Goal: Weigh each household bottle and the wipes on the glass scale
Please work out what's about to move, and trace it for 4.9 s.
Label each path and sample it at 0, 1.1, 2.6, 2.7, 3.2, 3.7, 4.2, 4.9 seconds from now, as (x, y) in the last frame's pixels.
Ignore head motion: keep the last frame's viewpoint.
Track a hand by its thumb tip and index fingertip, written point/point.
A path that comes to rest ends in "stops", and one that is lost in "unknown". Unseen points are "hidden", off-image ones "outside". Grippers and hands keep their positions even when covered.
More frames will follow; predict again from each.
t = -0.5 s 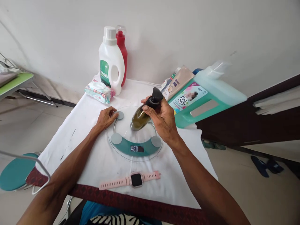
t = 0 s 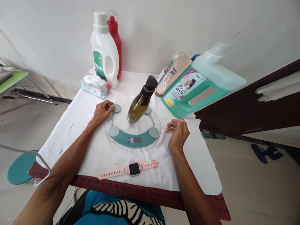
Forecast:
dark olive pump bottle: (140, 104) (140, 104) (112, 81) (113, 80) stops
large green detergent jug: (199, 86) (199, 86) (199, 86) (199, 86) (199, 86) (199, 87) (176, 84) (154, 86)
right hand: (182, 118)/(171, 121) (170, 120)/(168, 124) (105, 69)/(115, 69) (105, 69)/(118, 67) (214, 71)/(250, 72) (205, 81)/(208, 91) (181, 86)/(189, 104) (196, 104)/(176, 112)

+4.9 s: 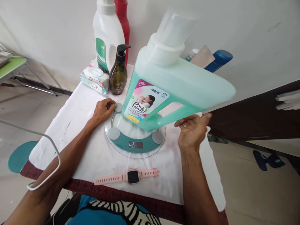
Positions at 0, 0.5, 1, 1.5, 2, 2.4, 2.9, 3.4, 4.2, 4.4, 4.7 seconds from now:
large green detergent jug: (164, 88) (164, 88) (164, 88) (158, 96) (152, 54) (143, 54) (145, 50) stops
beige conditioner tube: (202, 58) (202, 58) (202, 58) (202, 58) (202, 58) (202, 58) (202, 58) (187, 59) (153, 105) stops
right hand: (214, 113)/(186, 118) (189, 116)/(172, 124) (191, 114)/(176, 119) (173, 96)/(181, 107) (160, 32)/(164, 48) (149, 38)/(148, 47) (187, 64)/(206, 65) (188, 57)/(187, 62) (148, 111)/(151, 108) (164, 124)/(167, 118) (178, 128)/(171, 134)

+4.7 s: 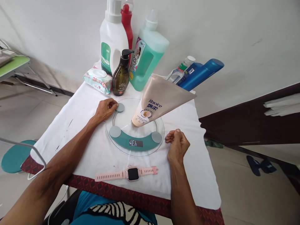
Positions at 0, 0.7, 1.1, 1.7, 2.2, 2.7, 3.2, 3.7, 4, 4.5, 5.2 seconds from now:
beige conditioner tube: (157, 100) (157, 100) (162, 83) (135, 66) (138, 64) stops
blue plastic bottle: (199, 74) (199, 74) (199, 74) (199, 74) (199, 74) (197, 75) (221, 93) (154, 107) (156, 107) (154, 104) (157, 105)
left hand: (117, 105)/(117, 106) (117, 106)/(117, 107) (114, 110)/(113, 107) (112, 107)/(112, 108) (115, 108)/(113, 107) (116, 107)/(113, 107) (113, 110)/(112, 109) (112, 110)/(111, 110) (113, 109)/(112, 110) (113, 109)/(112, 109) (118, 119)/(116, 109)
right hand: (177, 128)/(170, 134) (169, 120)/(174, 110) (167, 78)/(169, 83) (139, 55)/(139, 66) (181, 67)/(198, 65) (198, 65)/(208, 68) (224, 88)/(236, 88) (157, 104)/(163, 101) (189, 113)/(178, 104) (182, 121)/(174, 124) (179, 113)/(186, 98)

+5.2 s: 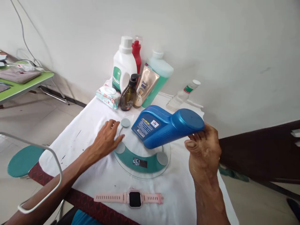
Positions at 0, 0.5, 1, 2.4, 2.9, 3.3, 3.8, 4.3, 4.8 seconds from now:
blue plastic bottle: (162, 126) (156, 111) (102, 100) (106, 97) stops
clear bottle with white cap and green label: (181, 97) (181, 97) (181, 97) (192, 104) (154, 122) (155, 119) (155, 119) (155, 119) (156, 122)
left hand: (123, 135)/(122, 125) (124, 146)/(118, 128) (128, 152)/(120, 131) (121, 139)/(117, 126) stops
right hand: (184, 139)/(191, 123) (155, 95)/(164, 96) (95, 85)/(107, 84) (197, 93)/(200, 95) (155, 115)/(157, 112) (182, 130)/(182, 125) (185, 142)/(184, 144) (183, 141)/(183, 143) (161, 123)/(175, 112)

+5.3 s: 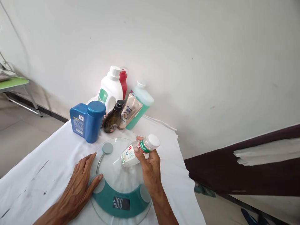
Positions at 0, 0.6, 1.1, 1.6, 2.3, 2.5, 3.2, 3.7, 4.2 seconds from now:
blue plastic bottle: (88, 121) (88, 121) (88, 121) (84, 124) (135, 163) (137, 163) (143, 160) stops
clear bottle with white cap and green label: (137, 151) (149, 113) (147, 115) stops
right hand: (137, 148)/(139, 140) (147, 107)/(149, 109) (148, 110)/(158, 109) (78, 113)/(95, 105) (134, 159)/(149, 152) (138, 161)/(150, 155) (163, 188)/(157, 198) (161, 184)/(158, 194) (152, 176)/(161, 168)

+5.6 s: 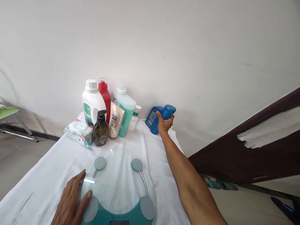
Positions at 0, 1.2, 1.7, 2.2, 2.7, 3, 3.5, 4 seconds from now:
dark olive pump bottle: (100, 130) (109, 133) (120, 167) (127, 156) (127, 156) (127, 156) (122, 163) (148, 137)
right hand: (156, 112)/(166, 115) (102, 124)/(111, 122) (114, 164)/(122, 156) (162, 177)/(158, 174) (160, 176)/(157, 176) (160, 175)/(158, 175) (114, 168)/(133, 146) (148, 128)/(152, 128)

